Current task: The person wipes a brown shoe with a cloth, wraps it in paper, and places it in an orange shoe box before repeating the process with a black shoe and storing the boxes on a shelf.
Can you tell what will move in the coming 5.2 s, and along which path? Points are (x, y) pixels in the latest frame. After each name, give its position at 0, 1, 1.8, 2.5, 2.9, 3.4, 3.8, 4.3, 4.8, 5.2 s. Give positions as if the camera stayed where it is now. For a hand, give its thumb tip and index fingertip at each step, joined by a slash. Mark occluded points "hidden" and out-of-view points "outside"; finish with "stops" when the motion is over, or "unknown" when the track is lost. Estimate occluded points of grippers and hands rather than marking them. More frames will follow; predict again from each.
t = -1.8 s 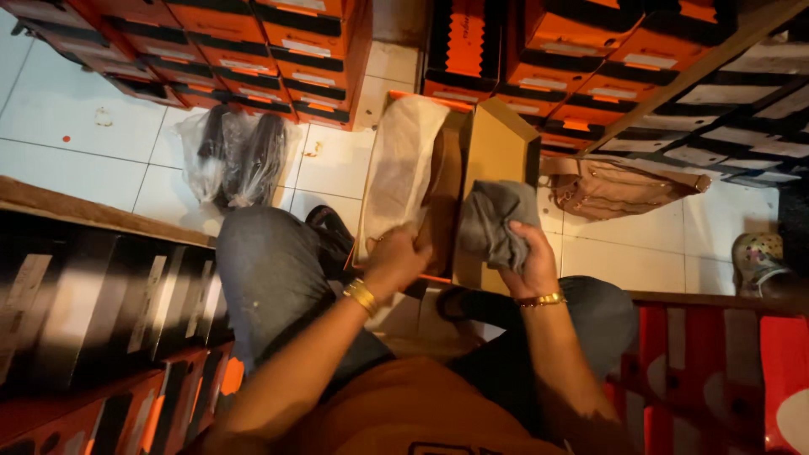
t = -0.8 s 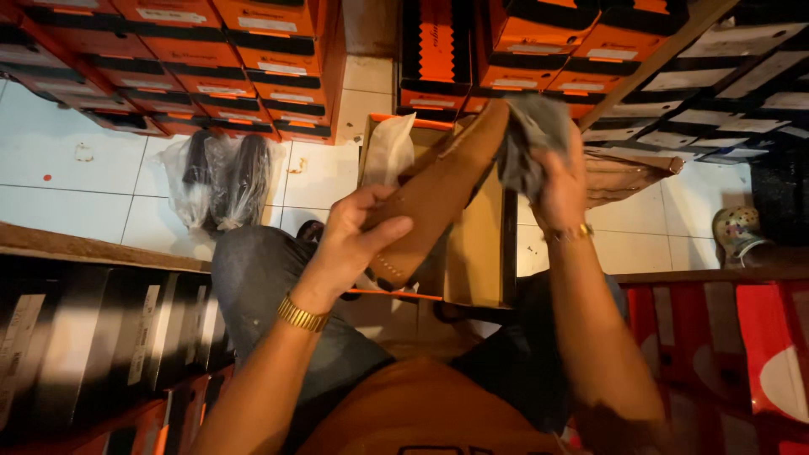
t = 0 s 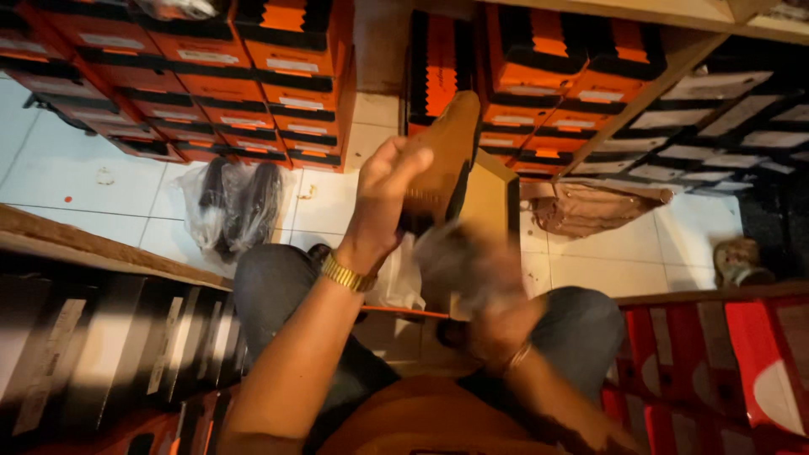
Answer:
grey cloth: (453, 263) (508, 95) (494, 108) (506, 198) (467, 158) (501, 167) (468, 258) (554, 305) (457, 323) (485, 331)
brown loafer: (440, 164) (455, 138) (439, 136) (387, 125) (411, 162) (435, 140) (474, 184) (455, 179) (441, 208) (497, 239)
white paper shoe sleeve: (398, 278) (398, 278) (398, 278) (398, 278) (398, 278) (398, 278) (398, 278) (398, 278) (398, 278) (406, 213)
left hand: (432, 164)/(428, 165) (487, 149)/(498, 135) (463, 155)/(465, 135) (284, 123)/(322, 94) (356, 173)/(367, 154) (404, 155)/(404, 114) (454, 217)/(466, 218) (470, 280)/(476, 291) (461, 283)/(458, 261) (390, 244)/(381, 217)
right hand: (477, 279)/(480, 245) (508, 146)/(527, 93) (503, 168)/(507, 113) (521, 215)/(511, 186) (479, 164)/(485, 126) (506, 175)/(496, 160) (486, 214)/(462, 219) (550, 298)/(563, 213) (449, 311)/(451, 285) (492, 322)/(500, 303)

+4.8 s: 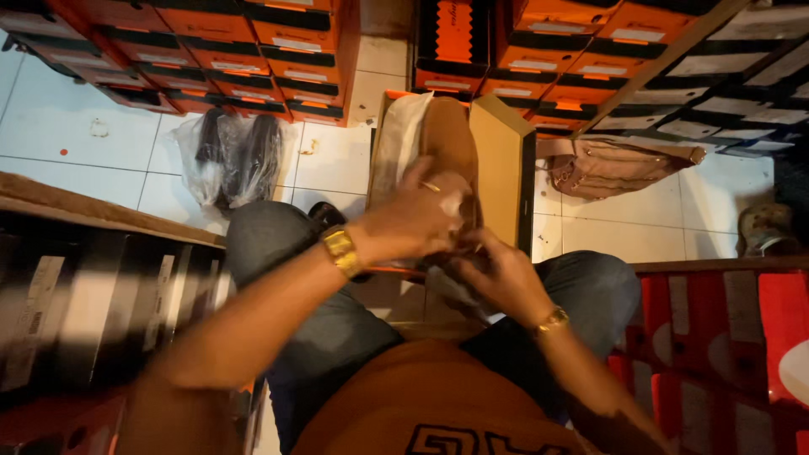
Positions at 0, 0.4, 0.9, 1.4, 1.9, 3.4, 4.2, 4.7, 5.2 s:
grey cloth: (461, 288) (491, 298) (516, 310) (453, 291) (454, 300) (488, 276) (551, 325) (625, 362) (667, 301)
brown loafer: (449, 164) (509, 199) (506, 184) (432, 245) stops
brown loafer: hidden hidden hidden hidden hidden hidden hidden (597, 219) (551, 208)
white paper shoe sleeve: (399, 142) (406, 169) (419, 156) (330, 93) (363, 95) (394, 109) (515, 165) (432, 97) (427, 114)
left hand: (467, 247)/(465, 223) (393, 203)/(383, 174) (399, 192)/(394, 162) (372, 137)/(341, 103) (425, 162)/(368, 110) (453, 192)/(402, 125) (462, 30)/(476, 46) (391, 78)/(401, 63) (460, 191)/(486, 193)
right hand: (453, 275)/(457, 248) (499, 289)/(508, 269) (512, 295)/(512, 275) (435, 284)/(424, 238) (452, 293)/(469, 260) (505, 235)/(501, 217) (561, 300)/(554, 287) (646, 336)/(620, 312) (668, 248)/(642, 240)

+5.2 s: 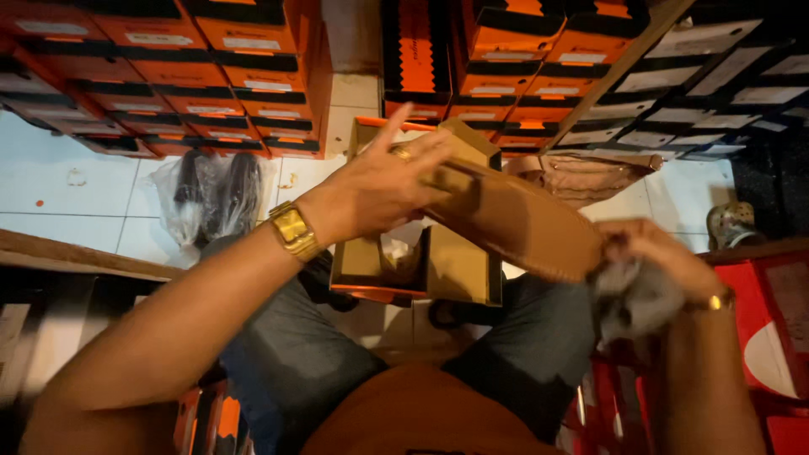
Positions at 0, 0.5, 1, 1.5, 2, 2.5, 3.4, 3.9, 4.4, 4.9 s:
grey cloth: (635, 298) (485, 120) (421, 169) (396, 250) (497, 171) (612, 89) (479, 112) (471, 229) (498, 247) (480, 244)
brown loafer: (512, 217) (439, 158) (423, 127) (419, 136) (437, 117) (447, 198) (391, 150) (346, 129) (317, 163) (329, 155)
white paper shoe sleeve: (381, 137) (372, 158) stops
left hand: (420, 207)/(445, 206) (428, 215)/(425, 207) (422, 184)/(409, 195) (426, 161)/(421, 172) (393, 126)/(416, 130) (393, 218)/(399, 213) (359, 190)/(355, 171) (333, 158)/(325, 151) (323, 190)/(317, 208) (349, 211)/(342, 219)
right hand: (628, 247)/(605, 241) (495, 168)/(495, 148) (451, 224)/(420, 186) (437, 286)/(410, 260) (504, 232)/(501, 213) (593, 128)/(569, 94) (514, 169)/(512, 137) (489, 249)/(504, 209) (494, 263)/(490, 235) (519, 199)/(537, 192)

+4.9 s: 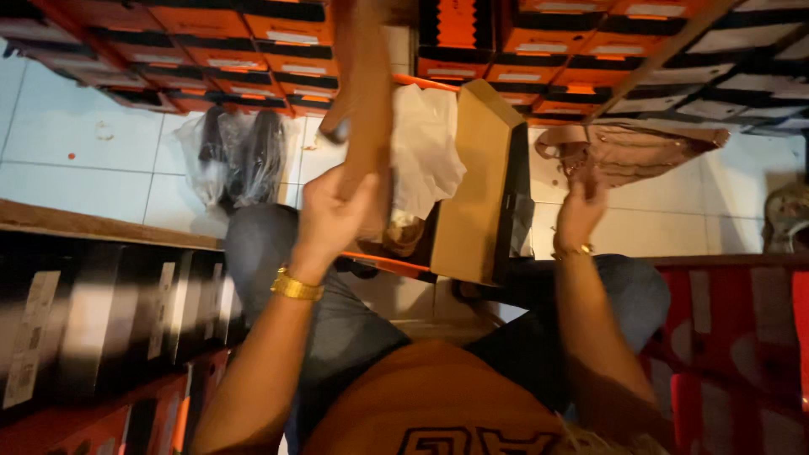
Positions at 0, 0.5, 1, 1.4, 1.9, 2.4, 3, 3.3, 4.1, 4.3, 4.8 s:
brown loafer: (404, 235) (404, 235) (404, 235) (404, 235) (404, 235) (404, 235) (404, 235) (404, 235) (404, 235) (404, 235) (410, 163)
brown loafer: (364, 120) (498, 166) (591, 183) (547, 215) (575, 250) (556, 272) hidden hidden hidden hidden hidden
white paper shoe sleeve: (423, 152) (423, 152) (403, 147) (397, 151) (368, 144) (419, 171) (468, 172) (424, 173) (409, 176) (470, 97) (211, 66)
left hand: (383, 184)/(375, 191) (480, 245)/(487, 212) (390, 24)/(405, 7) (335, 71)/(312, 48) (425, 220)/(429, 206) (506, 252)/(516, 247) (543, 297)/(541, 292) (494, 265)/(501, 263) (484, 78)/(471, 81) (487, 173)/(453, 9) (248, 75)/(197, 55)
right hand: (567, 175)/(588, 168) (539, 238)/(521, 206) (648, 286)/(609, 254) (624, 315)/(571, 258) (673, 334)/(605, 299) (617, 309)/(549, 286) (544, 253)/(519, 227) (498, 235)/(494, 216) (459, 131)/(466, 82) (467, 64)/(473, 74) (397, 232)/(413, 216)

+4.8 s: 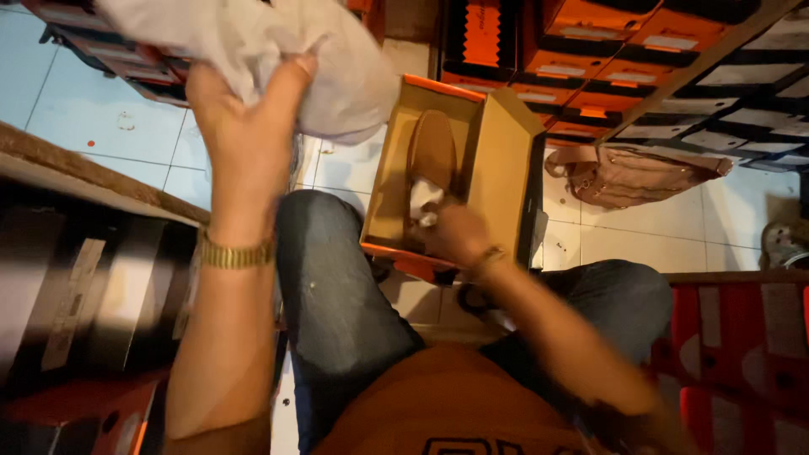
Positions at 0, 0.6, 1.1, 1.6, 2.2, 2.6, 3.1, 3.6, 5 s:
brown loafer: (431, 171) (470, 195) (466, 174) (462, 170) (465, 174) (463, 161) (458, 178) stops
white paper shoe sleeve: (284, 57) (423, 183) (426, 161) (426, 147) (427, 152) (423, 139) (423, 143) (421, 149) (426, 140)
left hand: (314, 69)/(267, 48) (425, 236)/(424, 211) (425, 247)/(419, 238) (418, 204)/(425, 168) (413, 181)/(416, 160) (422, 175)/(429, 148) (457, 172)/(464, 131) (426, 173)/(424, 131) (437, 170)/(429, 134)
right hand: (415, 236)/(430, 222) (490, 211)/(485, 212) (447, 242)/(475, 194) (450, 237)/(458, 234) (462, 230)/(473, 193) (454, 232)/(460, 206) (468, 188)/(469, 149) (453, 183)/(461, 148) (453, 191)/(458, 154)

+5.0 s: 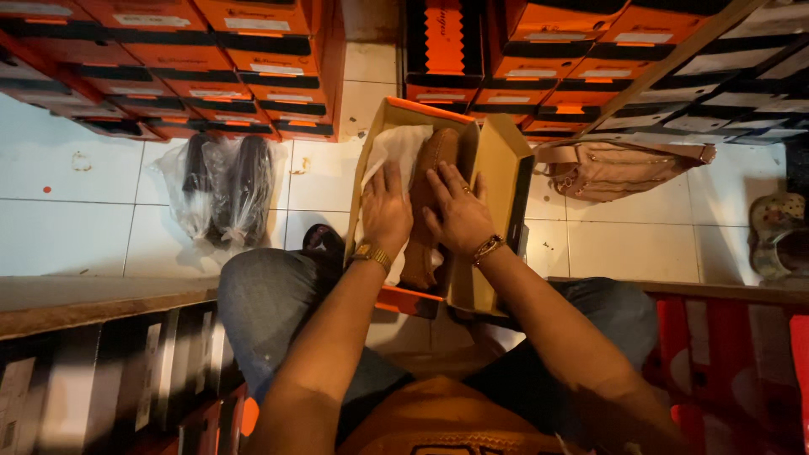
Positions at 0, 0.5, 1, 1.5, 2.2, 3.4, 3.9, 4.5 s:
white paper shoe sleeve: (392, 171) (385, 183) (381, 202) (381, 202) hidden hidden hidden hidden
orange and black shoe box: (440, 209) (440, 209) (440, 209) (439, 204) (424, 177) (435, 216) (437, 37) (448, 32)
left hand: (407, 198)/(395, 163) (401, 197)/(387, 170) (431, 222)/(411, 182) (443, 259)/(446, 232) (363, 236)/(368, 231) (438, 296)/(389, 282) (428, 71)/(389, 63) (410, 76)/(388, 86)
right hand: (426, 218)/(429, 178) (425, 222)/(423, 182) (448, 221)/(445, 196) (472, 270)/(464, 275) (454, 231)/(474, 215) (474, 246)/(479, 251) (533, 167)/(526, 151) (475, 197)/(488, 183)

